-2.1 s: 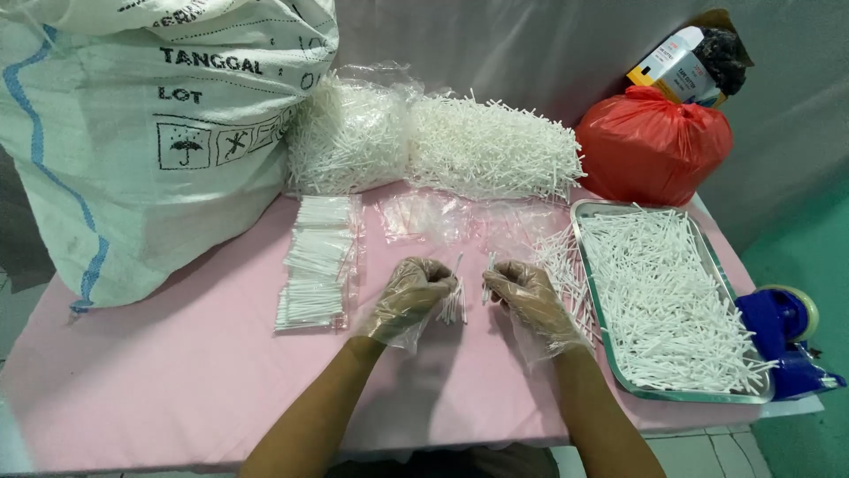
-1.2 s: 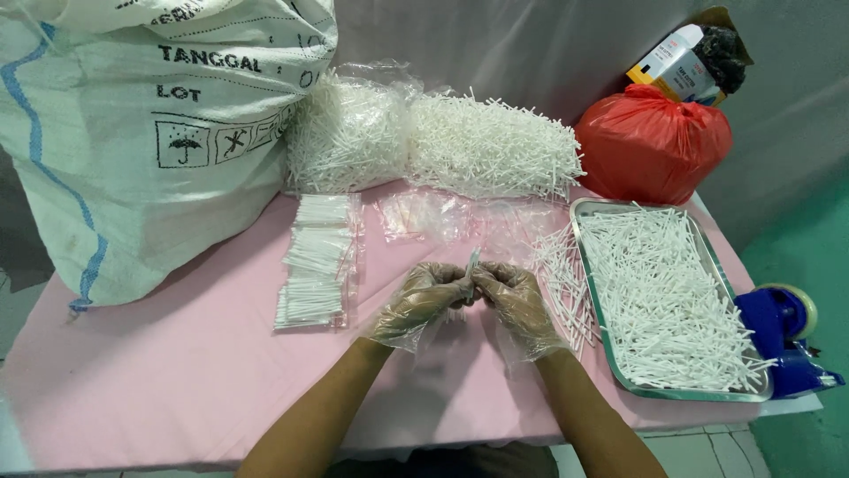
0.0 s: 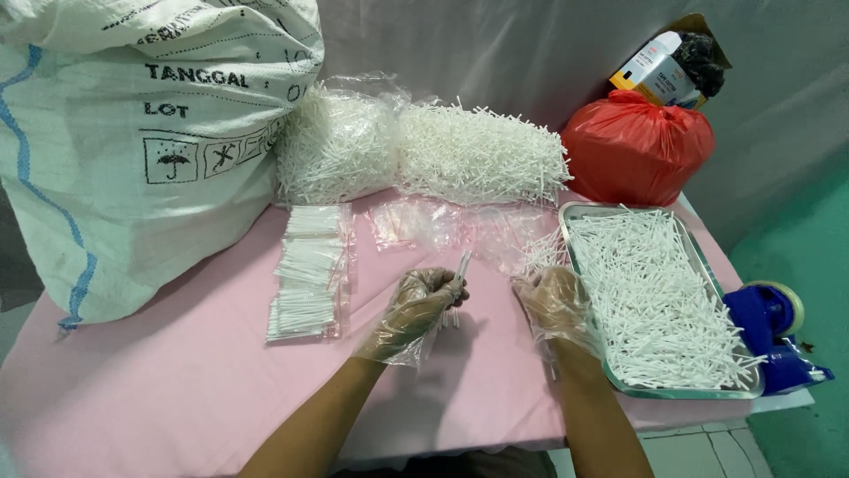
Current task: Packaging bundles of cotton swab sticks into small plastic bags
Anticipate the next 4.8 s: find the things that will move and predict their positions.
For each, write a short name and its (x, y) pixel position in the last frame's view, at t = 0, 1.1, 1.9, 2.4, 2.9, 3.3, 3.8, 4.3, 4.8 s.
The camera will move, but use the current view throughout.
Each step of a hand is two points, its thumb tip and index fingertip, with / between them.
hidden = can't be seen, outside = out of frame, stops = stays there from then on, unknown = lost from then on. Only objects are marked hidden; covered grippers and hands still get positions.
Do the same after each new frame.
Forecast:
small bundle of white cotton swabs: (462, 270) (454, 265) (460, 265) (463, 266) (452, 280) (450, 295) (454, 310) stops
left hand: (461, 282)/(466, 291) (470, 281)/(472, 287) (466, 274)/(470, 281) (470, 275)/(469, 276) (451, 286)/(447, 289) (448, 303)/(443, 299) (449, 300)/(447, 295) (448, 295)/(448, 297) (454, 292)/(447, 286)
right hand: (528, 282)/(536, 290) (495, 278)/(491, 268) (502, 262)/(502, 258) (468, 268)/(471, 268) (464, 287)/(464, 290) (458, 300)/(457, 304) (581, 263)/(576, 267) (582, 278)/(584, 283) (585, 256)/(580, 263)

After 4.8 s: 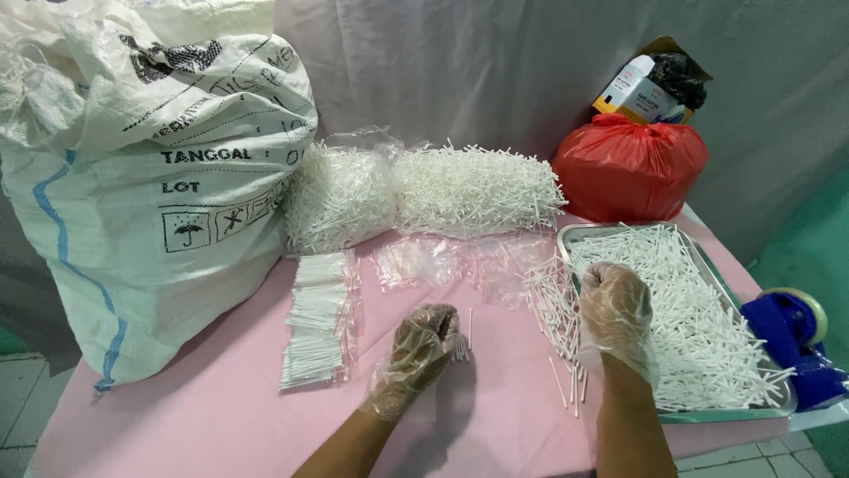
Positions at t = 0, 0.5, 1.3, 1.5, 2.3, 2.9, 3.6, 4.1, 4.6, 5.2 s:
small bunch of white cotton swabs: (581, 274) (542, 273) (479, 296) (472, 317) (468, 306) (467, 307) (472, 313) (478, 316) (481, 319) (482, 323)
left hand: (459, 327)/(453, 321) (459, 322)/(458, 307) (446, 300)/(459, 303) (450, 301)/(458, 304) (470, 316)/(475, 320) (463, 307)/(475, 317) (474, 327)/(477, 336) (478, 331)/(479, 341) stops
right hand: (586, 280)/(583, 287) (552, 284)/(542, 300) (492, 300)/(489, 298) (491, 315)/(488, 315) (474, 315)/(475, 315) (463, 307)/(465, 307) (479, 301)/(477, 304) (487, 301)/(487, 303) (489, 301)/(490, 305) (497, 306)/(489, 310)

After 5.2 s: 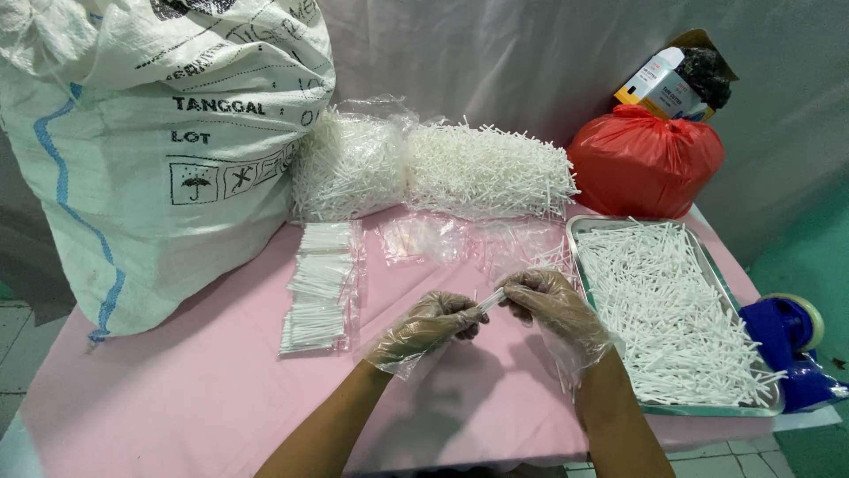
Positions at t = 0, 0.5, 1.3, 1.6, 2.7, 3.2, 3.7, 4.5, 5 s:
small bunch of white cotton swabs: (491, 301) (489, 298) (493, 277) (470, 283) (466, 314) hidden hidden hidden hidden
small clear plastic zip bag: hidden hidden hidden hidden hidden (535, 259) (540, 257) (468, 269) (467, 276)
left hand: (486, 313)/(485, 319) (477, 304)/(478, 307) (456, 281)/(463, 293) (468, 295)/(476, 308) (424, 316)/(440, 308) (434, 306)/(438, 296) (452, 305)/(461, 289) (486, 284)/(462, 242) (487, 296)/(462, 248)
right hand: (509, 285)/(500, 289) (507, 290)/(501, 291) (508, 286)/(502, 290) (482, 293)/(477, 301) (476, 322)/(482, 332) (513, 290)/(529, 276) (528, 263)/(536, 271) (482, 291)/(488, 273) (498, 276)/(493, 260)

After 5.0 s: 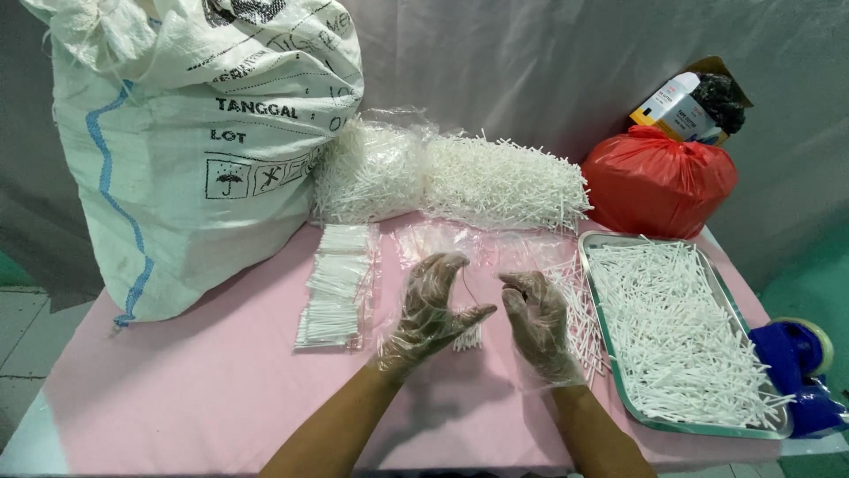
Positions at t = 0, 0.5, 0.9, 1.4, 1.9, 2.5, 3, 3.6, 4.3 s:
small bundle of white cotton swabs: (467, 335) (467, 335) (467, 335) (467, 335) (467, 335) (467, 335) (467, 321) (471, 322) (476, 302)
small clear plastic zip bag: (472, 287) (479, 285) (465, 282) (456, 287) (454, 291) (431, 283) (433, 284) (431, 282) (439, 291)
left hand: (490, 308)/(468, 259) (498, 318)/(470, 257) (463, 262)/(469, 255) (452, 262)/(450, 254) (456, 267)/(456, 269) (399, 264)/(416, 278) (414, 249)/(437, 262) (410, 251)/(436, 261) (422, 263)/(442, 270)
right hand: (502, 288)/(499, 273) (494, 289)/(494, 285) (472, 293)/(476, 283) (457, 296)/(460, 280) (485, 288)/(466, 290) (475, 315)/(493, 326) (462, 325)/(479, 334) (484, 320)/(487, 325) (475, 304)/(471, 303)

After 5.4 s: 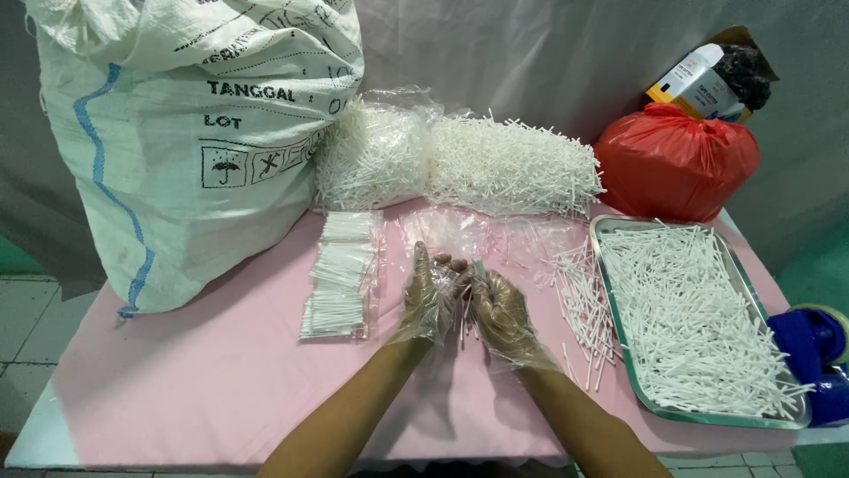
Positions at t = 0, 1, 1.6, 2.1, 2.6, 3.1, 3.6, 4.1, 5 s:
small bundle of white cotton swabs: (478, 283) (470, 288) (471, 288) (470, 292) (476, 285) (479, 283) (509, 275) (504, 288) (480, 273)
small clear plastic zip bag: (447, 281) (456, 278) (449, 277) (447, 273) (453, 264) (454, 260) (448, 255) (460, 268) (458, 265)
left hand: (423, 247)/(450, 258) (438, 250)/(466, 250) (428, 265)/(455, 255) (421, 253)/(460, 250) (433, 255)/(469, 249) (446, 257)/(464, 245) (462, 256)/(443, 225) (497, 325)/(487, 252) (492, 298)/(468, 253)
right hand: (475, 280)/(466, 285) (473, 280)/(464, 287) (463, 291)/(456, 304) (470, 291)/(464, 312) (481, 288)/(475, 292) (474, 285)/(463, 275) (501, 277)/(499, 281) (496, 288)/(494, 295) (483, 270)/(482, 273)

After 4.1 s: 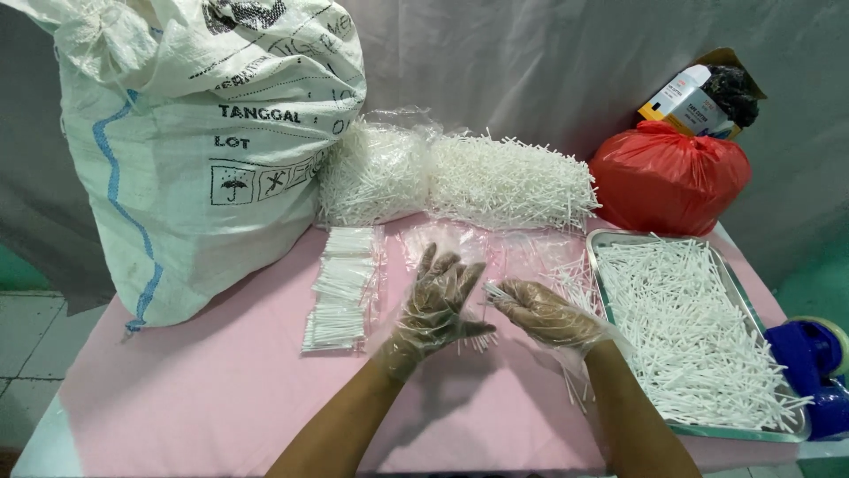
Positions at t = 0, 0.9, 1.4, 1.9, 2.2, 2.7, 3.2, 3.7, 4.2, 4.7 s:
small bundle of white cotton swabs: (499, 293) (478, 280) (476, 296) (475, 310) (475, 318) (493, 289) (493, 280) (488, 280) (491, 293) (491, 283)
left hand: (495, 331)/(484, 260) (489, 305)/(465, 261) (481, 294)/(453, 255) (432, 276)/(454, 269) (473, 289)/(446, 251) (473, 294)/(448, 251) (480, 304)/(461, 260) (481, 308)/(464, 264) (477, 301)/(460, 261) (474, 301)/(463, 261)
right hand: (493, 294)/(490, 302) (479, 277)/(479, 281) (495, 295)/(496, 293) (469, 335)/(479, 334) (472, 322)/(480, 323) (496, 298)/(502, 306) (493, 281)/(499, 296) (497, 273)/(500, 300) (499, 296)/(502, 313) (498, 281)/(498, 300)

